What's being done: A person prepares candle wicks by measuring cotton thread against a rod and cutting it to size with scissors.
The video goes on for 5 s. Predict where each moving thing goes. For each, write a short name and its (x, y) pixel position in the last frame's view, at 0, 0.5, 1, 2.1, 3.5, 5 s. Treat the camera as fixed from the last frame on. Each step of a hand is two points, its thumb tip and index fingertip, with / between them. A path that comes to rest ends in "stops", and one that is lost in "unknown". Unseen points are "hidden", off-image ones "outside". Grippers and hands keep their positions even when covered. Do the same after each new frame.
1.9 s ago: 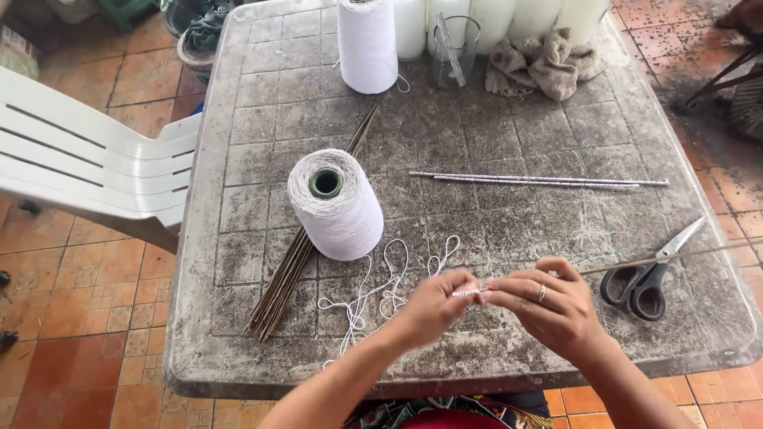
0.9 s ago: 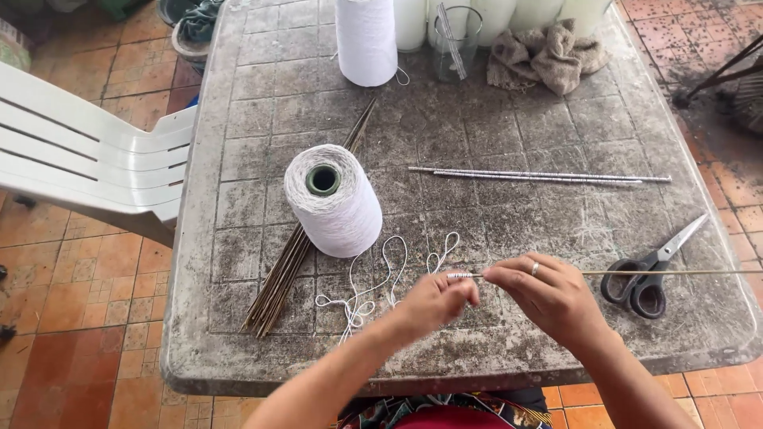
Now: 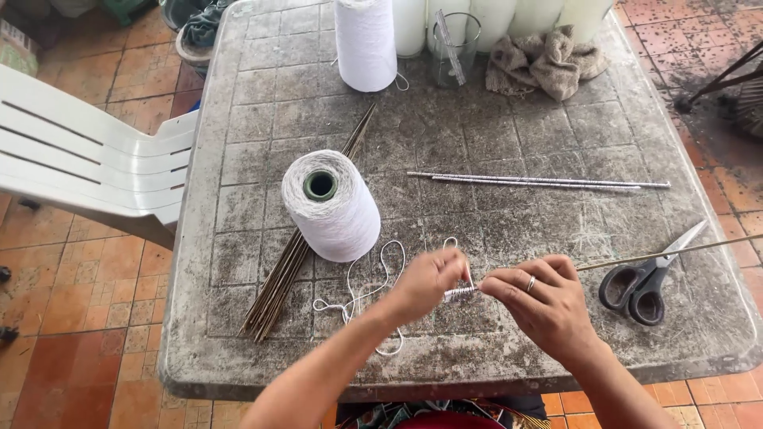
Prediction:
thin wooden stick: (614, 265) (616, 267) (611, 266) (617, 261) (628, 283) (623, 264)
loose length of white cotton thread: (379, 291) (380, 294) (376, 292) (393, 309) stops
left hand: (463, 262)/(460, 281) (464, 258)/(466, 275) (468, 262)/(468, 282) (496, 318)/(494, 338) (503, 330)/(503, 356) (495, 327)/(492, 345)
right hand: (489, 289)/(480, 286) (498, 294)/(487, 289) (491, 291)/(483, 290) (495, 283)/(489, 280) (510, 302)/(502, 293) (504, 304)/(494, 295)

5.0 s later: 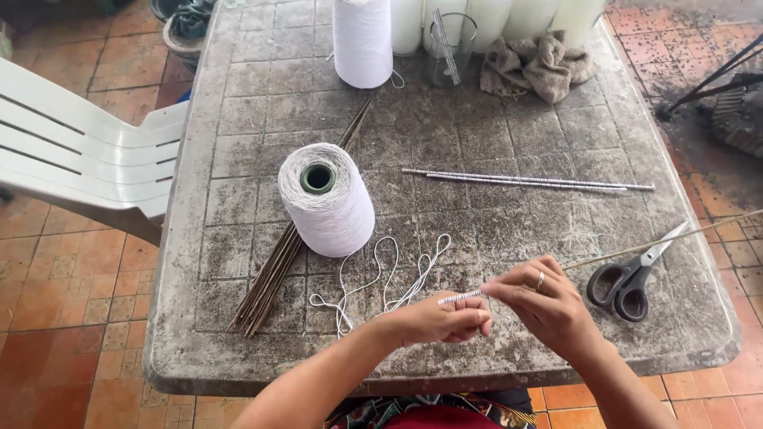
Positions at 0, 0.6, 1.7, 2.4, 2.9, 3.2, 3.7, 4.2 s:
thin wooden stick: (608, 256) (602, 264) (455, 155) (449, 157) (442, 162) (461, 167) (449, 167) (472, 162)
left hand: (486, 320)/(483, 337) (468, 252)/(467, 272) (472, 284)/(476, 280) (469, 276)/(475, 272) (468, 281)/(469, 273) (467, 282)/(468, 275) (469, 280)/(466, 275) (473, 285)/(474, 281)
right hand: (495, 296)/(485, 287) (484, 303)/(485, 296) (468, 302)/(475, 276) (470, 300)/(477, 264) (461, 303)/(475, 295) (473, 296)/(458, 311) (471, 295)/(471, 301) (470, 304)/(466, 299)

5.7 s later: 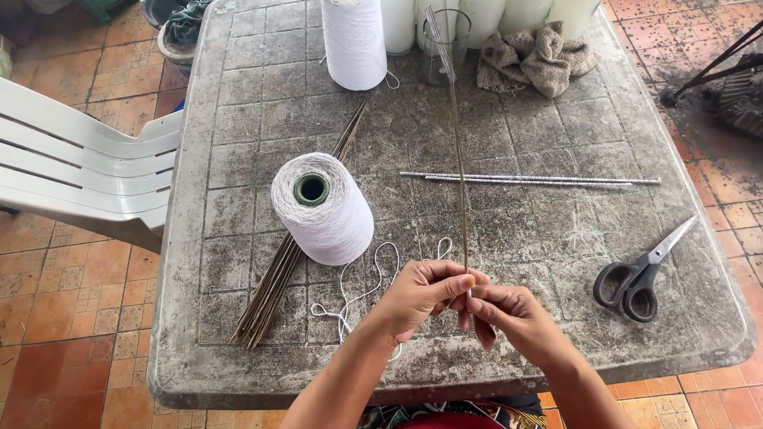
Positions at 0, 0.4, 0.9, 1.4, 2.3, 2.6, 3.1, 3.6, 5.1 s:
thin wooden stick: (459, 161) (439, 157) (381, 151) (391, 142) (416, 156) (407, 159) (404, 158) (428, 156) (440, 176)
left hand: (473, 282)/(485, 284) (471, 278)/(487, 266) (466, 279)/(476, 262) (464, 275)/(468, 269) (468, 282)/(449, 282) (463, 284)/(475, 277) (461, 279)/(469, 277) (461, 269)/(444, 268) (463, 264)/(447, 269)
right hand: (473, 304)/(455, 314) (476, 301)/(465, 316) (481, 297)/(475, 319) (477, 283)/(472, 278) (469, 299)/(461, 324) (476, 302)/(474, 327) (474, 300)/(476, 325) (451, 296)/(460, 287) (467, 284)/(458, 296)

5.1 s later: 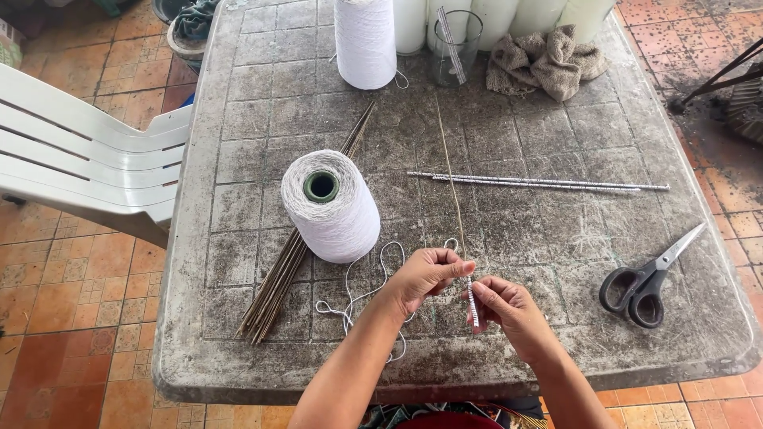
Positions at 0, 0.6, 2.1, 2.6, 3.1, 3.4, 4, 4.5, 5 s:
thin wooden stick: (452, 179) (450, 179) (450, 155) (391, 197) (223, 186) (391, 196) (456, 155) (452, 151) (425, 153)
loose length of white cotton thread: (372, 294) (372, 294) (377, 292) (364, 303) (413, 309) (411, 307) (378, 293) stops
left hand: (473, 267)/(456, 272) (468, 264)/(452, 270) (474, 283)/(478, 278) (433, 241)/(437, 234) (396, 224)/(398, 217) (432, 236)/(437, 233) (474, 270)/(474, 267) (472, 270)/(473, 268) (472, 270)/(455, 277)
right hand: (476, 288)/(466, 299) (473, 292)/(464, 305) (488, 293)/(469, 309) (493, 275)/(477, 284) (485, 281)/(474, 289) (482, 283)/(479, 272) (482, 281)/(464, 273) (475, 289)/(472, 282) (480, 290)/(472, 311)

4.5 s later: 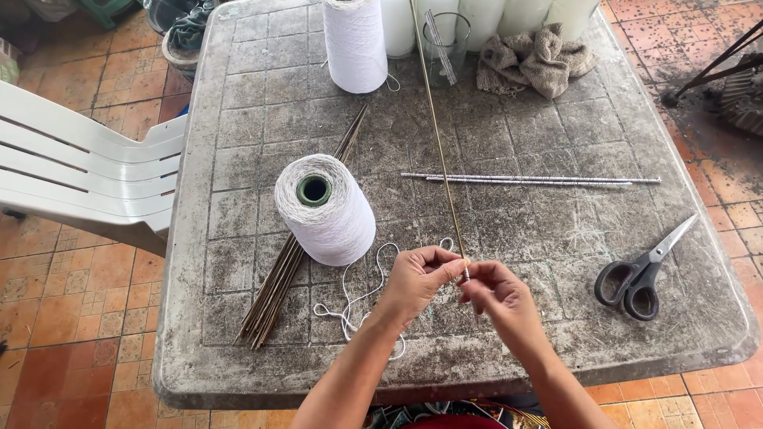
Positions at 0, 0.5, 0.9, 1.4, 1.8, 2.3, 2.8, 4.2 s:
thin wooden stick: (440, 151) (412, 154) (427, 157) (424, 178) (435, 178) (412, 161) (379, 144) (378, 180)
left hand: (463, 268)/(464, 266) (461, 268)/(446, 275) (470, 275)/(456, 277) (469, 277)/(460, 275) (471, 281)/(457, 281) (467, 280)/(447, 278) (463, 277)/(462, 273) (461, 277)/(464, 273)
right hand: (467, 287)/(464, 280) (471, 288)/(463, 308) (474, 297)/(467, 321) (479, 302)/(477, 327) (474, 305)/(472, 330) (471, 303)/(474, 334) (473, 292)/(469, 280) (478, 285)/(487, 259)

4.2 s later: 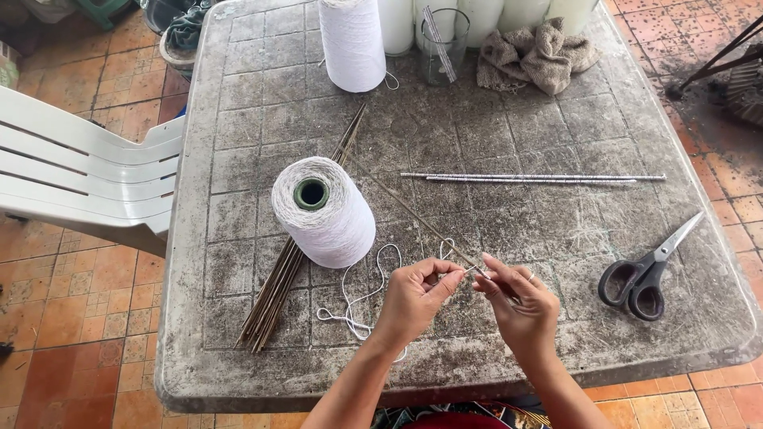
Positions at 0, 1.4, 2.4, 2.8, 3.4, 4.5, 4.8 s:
thin wooden stick: (376, 181) (362, 168) (427, 177) (421, 171) (400, 157) (407, 174) (428, 156)
right hand: (479, 286)/(488, 260) (481, 286)/(470, 278) (481, 287)/(475, 295) (468, 293)/(475, 285) (460, 294)/(471, 287) (463, 296)/(466, 292) (464, 295)/(458, 290)

